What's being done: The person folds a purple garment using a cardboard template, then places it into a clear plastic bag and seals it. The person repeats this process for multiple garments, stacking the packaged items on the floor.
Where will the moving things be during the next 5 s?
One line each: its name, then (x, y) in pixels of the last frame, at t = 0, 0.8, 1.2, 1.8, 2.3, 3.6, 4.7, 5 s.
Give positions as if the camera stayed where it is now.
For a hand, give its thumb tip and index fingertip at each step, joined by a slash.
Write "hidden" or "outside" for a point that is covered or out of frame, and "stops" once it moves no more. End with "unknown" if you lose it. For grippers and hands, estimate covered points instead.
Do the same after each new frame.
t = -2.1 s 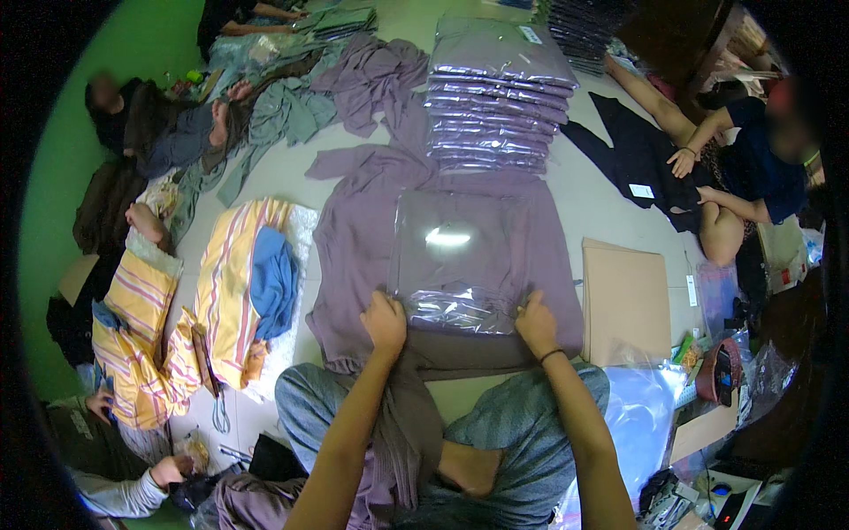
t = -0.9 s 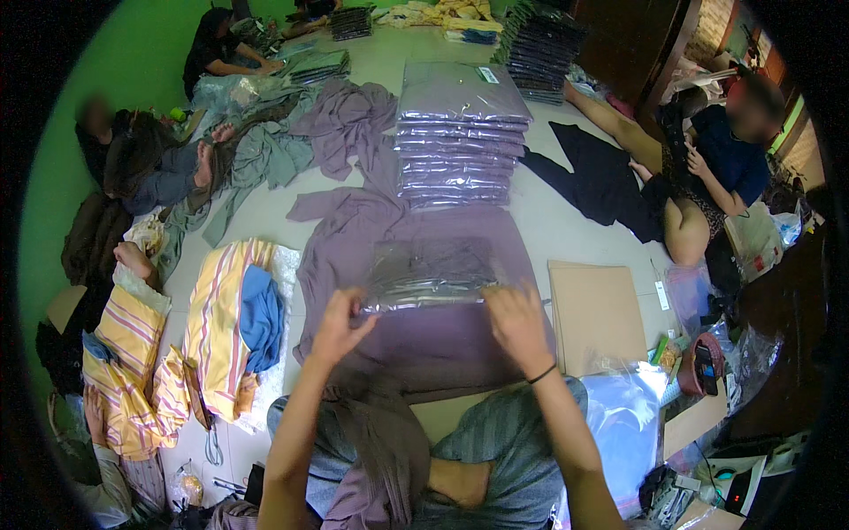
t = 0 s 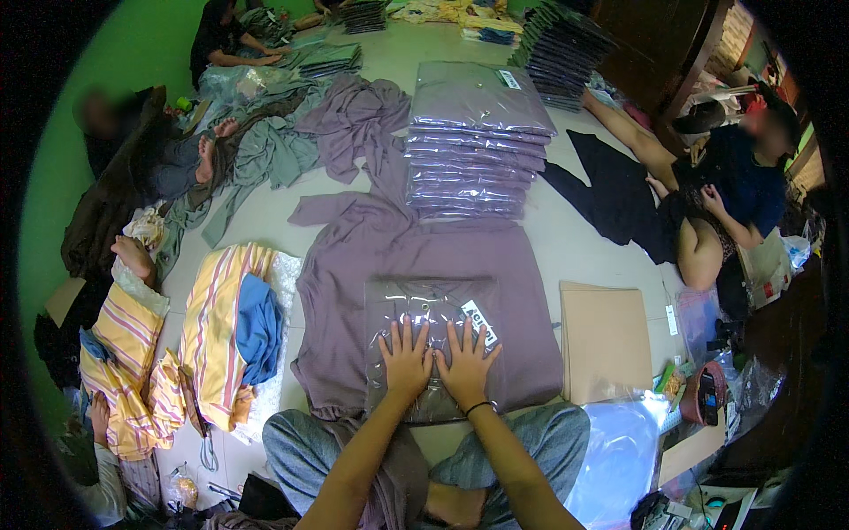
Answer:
purple garment packaged in clear plastic bag: (434, 347) (432, 348) (429, 350) (431, 346) (442, 338) (497, 36) (477, 89) (477, 89)

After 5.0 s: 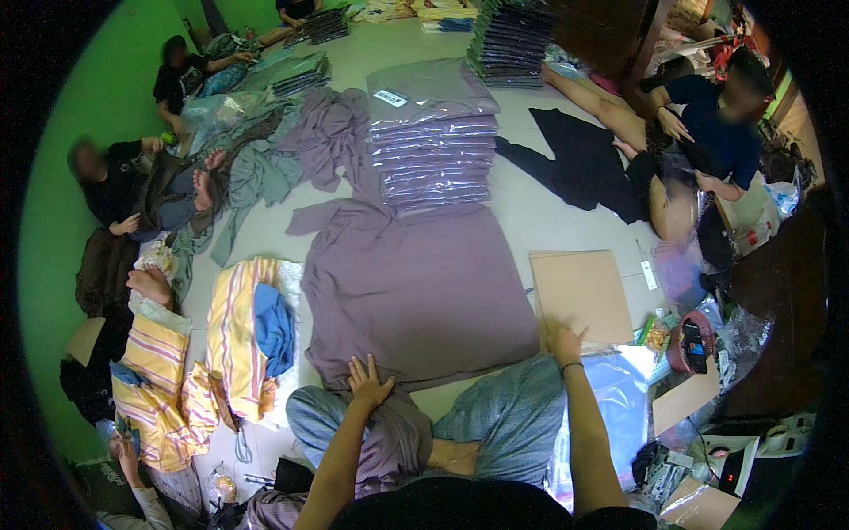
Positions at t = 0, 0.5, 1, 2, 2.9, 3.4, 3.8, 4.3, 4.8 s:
brown cardboard sheet: (581, 298) (580, 281) (378, 294) (365, 300) (361, 299) (369, 302) (370, 306) (374, 305) (363, 275)
purple buttoned shirt: (418, 298) (414, 298) (423, 303) (429, 303) (422, 304) (412, 307) (401, 315) (388, 314) (419, 332)
left hand: (395, 381)/(367, 354) (369, 376)/(364, 363) (336, 357)/(324, 353) (330, 359)/(325, 363) (344, 352)/(323, 313) (351, 353)/(361, 310) (351, 348)/(360, 307) (352, 345)/(362, 313) (339, 312)/(346, 307)
right hand: (550, 335)/(558, 330) (564, 304)/(564, 303) (359, 335)/(361, 332) (346, 347)/(337, 312) (354, 349)/(346, 316) (420, 446)/(442, 440) (418, 461)/(422, 453) (425, 445)/(410, 441) (474, 349)/(472, 320)

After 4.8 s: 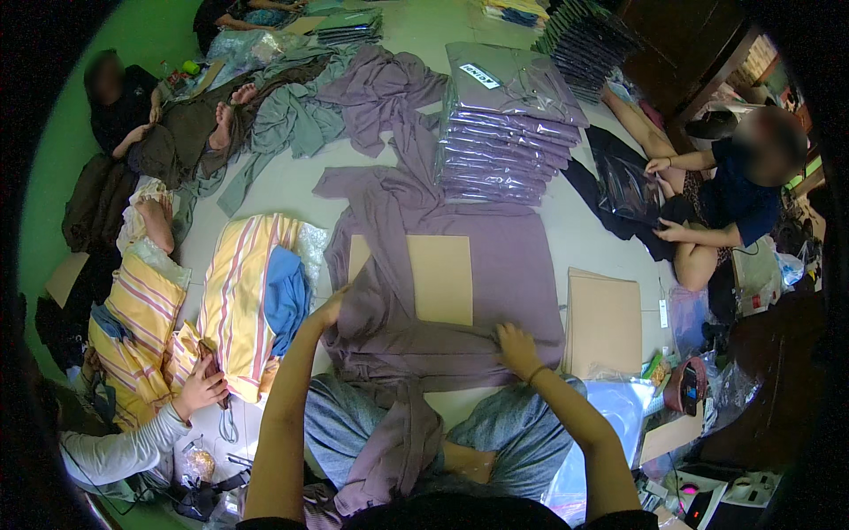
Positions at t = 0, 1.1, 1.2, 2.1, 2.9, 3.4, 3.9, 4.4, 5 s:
purple buttoned shirt: (438, 325) (439, 306) (443, 311) (447, 298) (445, 306) stops
left hand: (362, 292)/(367, 286) (355, 315)/(366, 296) (354, 315)/(366, 296) (339, 314)/(344, 304) (342, 315)/(346, 311) (374, 296)/(373, 290) (404, 300)/(398, 295) (399, 296)/(392, 293) (403, 285)/(391, 259)
right hand: (496, 354)/(499, 325) (363, 232)/(367, 210) (372, 225)/(374, 209) (552, 281)/(548, 272) (541, 305)/(551, 293) (535, 313)/(549, 306) (540, 310)/(547, 308) (543, 308)/(550, 287) (478, 248)/(476, 229)

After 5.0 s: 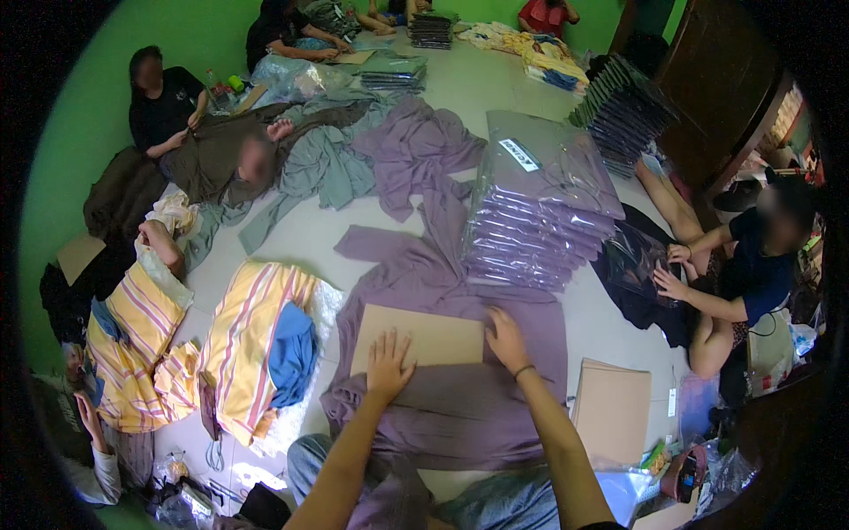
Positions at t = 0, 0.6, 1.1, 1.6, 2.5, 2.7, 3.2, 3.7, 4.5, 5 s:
left hand: (413, 359)/(405, 331) (418, 366)/(413, 339) (417, 367)/(413, 340) (406, 367)/(405, 347) (342, 365)/(358, 359) (348, 364)/(355, 361) (406, 429)/(404, 391) (430, 488)/(438, 477) (437, 508)/(440, 499) (435, 506)/(444, 504)
right hand: (494, 331)/(495, 312) (441, 247)/(444, 249) (436, 258)/(442, 259) (452, 431)/(448, 426) (569, 343)/(566, 336) (578, 355)/(577, 349) (564, 344)/(564, 330) (432, 499)/(440, 475) (463, 498)/(466, 487) (462, 484)/(464, 477)

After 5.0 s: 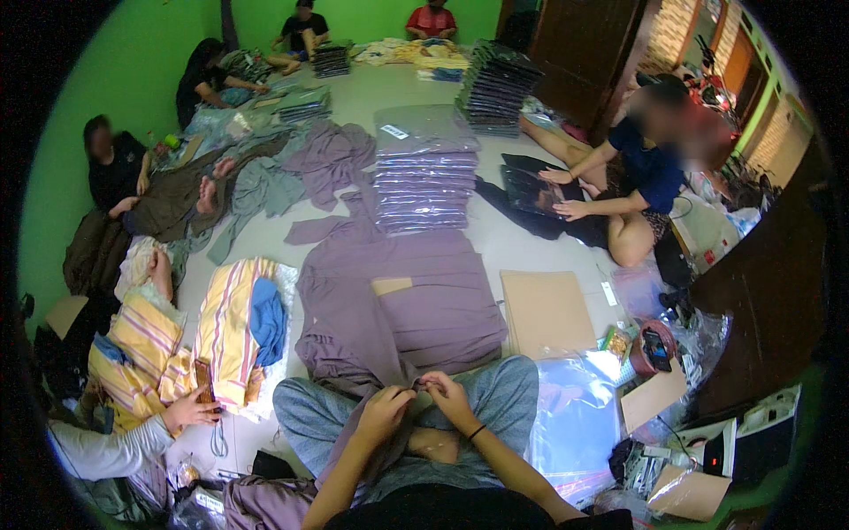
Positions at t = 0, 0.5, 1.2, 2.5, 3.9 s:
left hand: (404, 403)/(411, 396) (401, 411)/(407, 405) (396, 413)/(403, 407) (391, 375)/(385, 371) (336, 268)/(326, 269)
right hand: (425, 387)/(425, 380) (439, 381)/(437, 366) (438, 385)/(436, 375) (418, 373)/(419, 361) (347, 278)/(346, 267)

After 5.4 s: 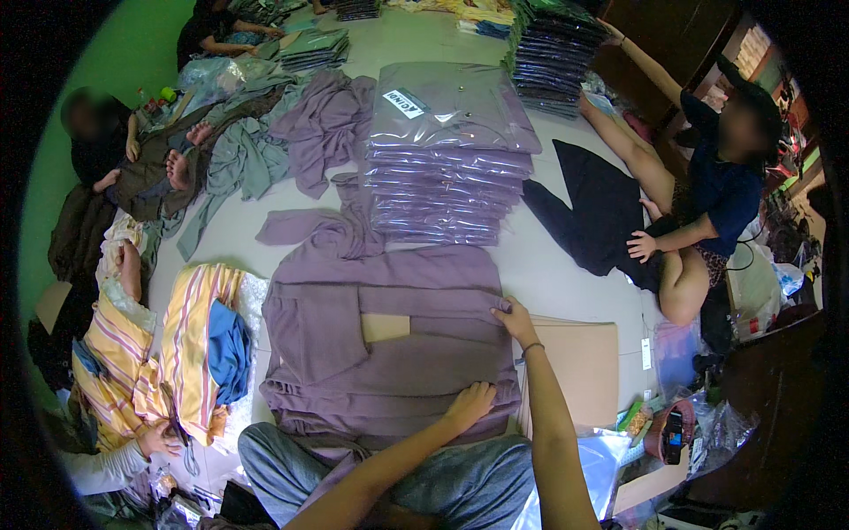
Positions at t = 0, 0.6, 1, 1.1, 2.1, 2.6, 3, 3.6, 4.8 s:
purple buttoned shirt: (395, 358) (331, 355) (348, 350) (348, 350) (380, 353) (401, 372) (400, 373) (412, 428) (533, 471)
left hand: (488, 403)/(488, 396) (369, 410)/(373, 403) (319, 386)/(307, 376) (328, 367)/(317, 354) (319, 336)/(316, 314) (405, 402)/(404, 393) (385, 388)/(367, 360) (404, 458)/(390, 418) (424, 513)/(436, 487)
right hand: (492, 310)/(503, 301) (347, 283)/(364, 268) (367, 398)/(364, 401) (370, 413)/(365, 415) (409, 394)/(408, 389) (415, 396)/(418, 385) (401, 403)/(415, 392) (427, 448)/(419, 425) (519, 521)/(524, 480)

